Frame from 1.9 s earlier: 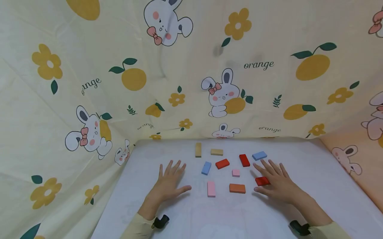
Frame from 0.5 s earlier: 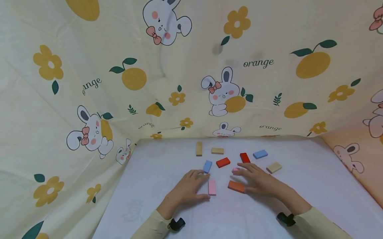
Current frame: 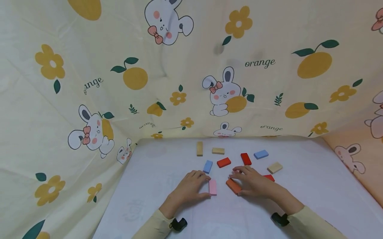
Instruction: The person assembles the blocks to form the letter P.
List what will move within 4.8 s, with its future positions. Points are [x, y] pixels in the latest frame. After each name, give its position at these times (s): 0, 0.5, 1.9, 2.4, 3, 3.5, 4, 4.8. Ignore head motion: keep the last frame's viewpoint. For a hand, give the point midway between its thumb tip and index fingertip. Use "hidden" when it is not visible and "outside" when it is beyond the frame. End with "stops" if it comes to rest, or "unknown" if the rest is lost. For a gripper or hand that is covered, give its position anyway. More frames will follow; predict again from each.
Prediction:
orange rectangular block: [234, 187] [233, 189] [216, 216] stops
long pink block: [213, 187] [213, 188] [214, 192] [214, 193] [215, 196] stops
left hand: [215, 187] [214, 186] [215, 193] [216, 191] [216, 194] [216, 196] [216, 196] [218, 200]
right hand: [236, 185] [237, 190] [220, 218] [221, 219] [221, 218] [220, 217] [221, 218] [227, 183]

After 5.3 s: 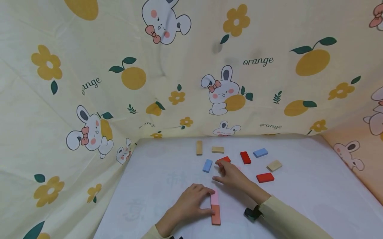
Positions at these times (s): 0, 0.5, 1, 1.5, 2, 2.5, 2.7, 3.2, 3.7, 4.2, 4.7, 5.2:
blue rectangular block: [208, 166] [208, 166] [207, 166] [210, 171] [214, 179] [214, 180] stops
right hand: [217, 171] [213, 167] [212, 167] [215, 172] [219, 179] [220, 181] [219, 181] [219, 182] [219, 182] [219, 181] [224, 168] [230, 156]

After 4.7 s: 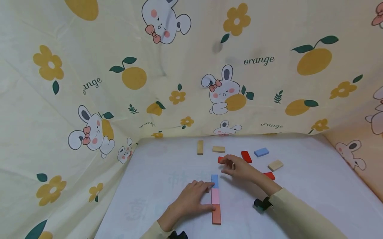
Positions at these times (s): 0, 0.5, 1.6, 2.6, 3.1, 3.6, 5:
red rectangular block: [221, 160] [221, 160] [222, 160] [218, 164] [215, 168] stops
right hand: [225, 168] [231, 155] [226, 159] [222, 164] [219, 167] stops

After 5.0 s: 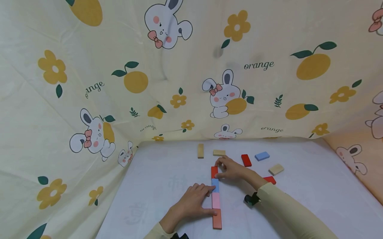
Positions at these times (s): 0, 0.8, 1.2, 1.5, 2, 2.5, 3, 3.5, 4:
plain wooden block: [200, 151] [200, 151] [200, 151] [200, 151] [201, 151] [200, 151] [204, 155] [210, 156] [213, 157]
right hand: [219, 172] [212, 153] [209, 152] [208, 152] [205, 152] [205, 152] [210, 155] [215, 156] [218, 157]

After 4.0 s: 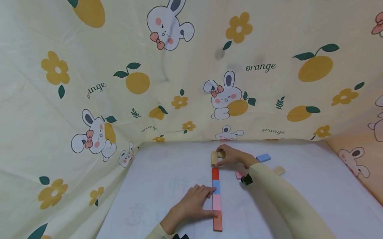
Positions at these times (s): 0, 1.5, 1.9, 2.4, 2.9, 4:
left hand: [221, 202] [221, 197] [221, 192] stops
right hand: [219, 158] [220, 157] [228, 156] stops

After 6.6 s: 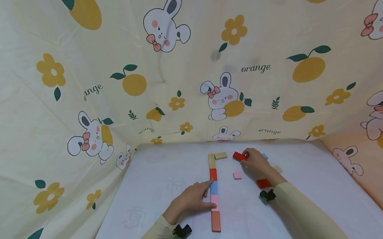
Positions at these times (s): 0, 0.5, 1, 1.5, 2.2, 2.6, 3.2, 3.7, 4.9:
blue rectangular block: [264, 156] [264, 156] [264, 156] [264, 156] [264, 156] [263, 157] [261, 158] [260, 158] [245, 163]
right hand: [245, 159] [240, 157] [239, 157] [239, 157] [239, 156] [252, 153] [265, 159] [265, 159] [249, 164]

